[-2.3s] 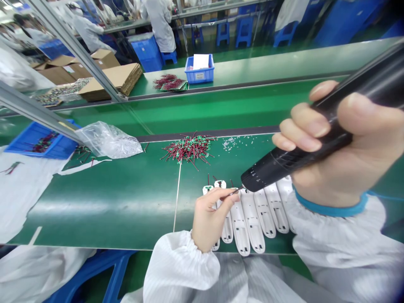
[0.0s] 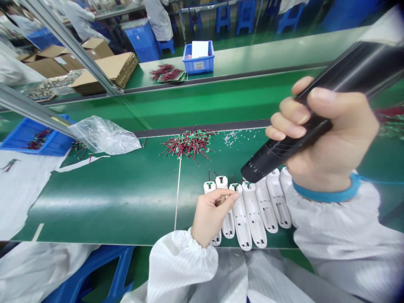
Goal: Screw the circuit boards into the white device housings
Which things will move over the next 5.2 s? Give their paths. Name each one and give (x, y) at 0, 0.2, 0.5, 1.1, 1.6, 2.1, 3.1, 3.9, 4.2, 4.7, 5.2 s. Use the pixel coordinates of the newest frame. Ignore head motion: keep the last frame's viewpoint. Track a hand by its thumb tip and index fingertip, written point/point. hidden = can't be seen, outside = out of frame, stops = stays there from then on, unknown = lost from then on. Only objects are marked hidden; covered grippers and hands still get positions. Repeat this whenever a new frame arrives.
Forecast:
black electric screwdriver: (325, 105) (320, 104) (318, 104) (268, 117) (261, 122) (303, 112) (308, 124) (260, 125) (258, 125) (302, 121) (299, 120)
left hand: (239, 196)/(240, 199) (238, 196)/(238, 199) (239, 196)/(240, 199) (242, 208)/(246, 207) (245, 210)/(248, 207) (237, 206)/(245, 200) (235, 201)/(246, 197) (234, 206)/(244, 203) (232, 205)/(244, 203) (228, 198)/(236, 192) (228, 198)/(237, 190)
right hand: (301, 96)/(303, 94) (292, 104)/(290, 99) (293, 101)/(291, 99) (237, 130)/(241, 127) (232, 136)/(238, 135) (263, 131)/(266, 123) (275, 141)/(276, 129) (231, 142)/(236, 138) (228, 142)/(232, 136) (266, 135)/(271, 117) (268, 132)/(282, 116)

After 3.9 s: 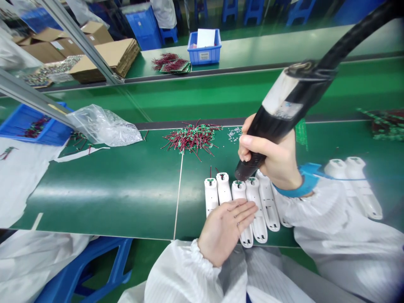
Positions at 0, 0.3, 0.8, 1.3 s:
black electric screwdriver: (273, 120) (270, 120) (335, 114) (332, 113)
left hand: (235, 203)/(246, 200) (234, 202)/(246, 200) (230, 195)/(239, 189) (230, 195)/(239, 187)
right hand: (239, 137)/(244, 133) (236, 138)/(240, 132) (287, 129)/(296, 110) (290, 127)/(310, 108)

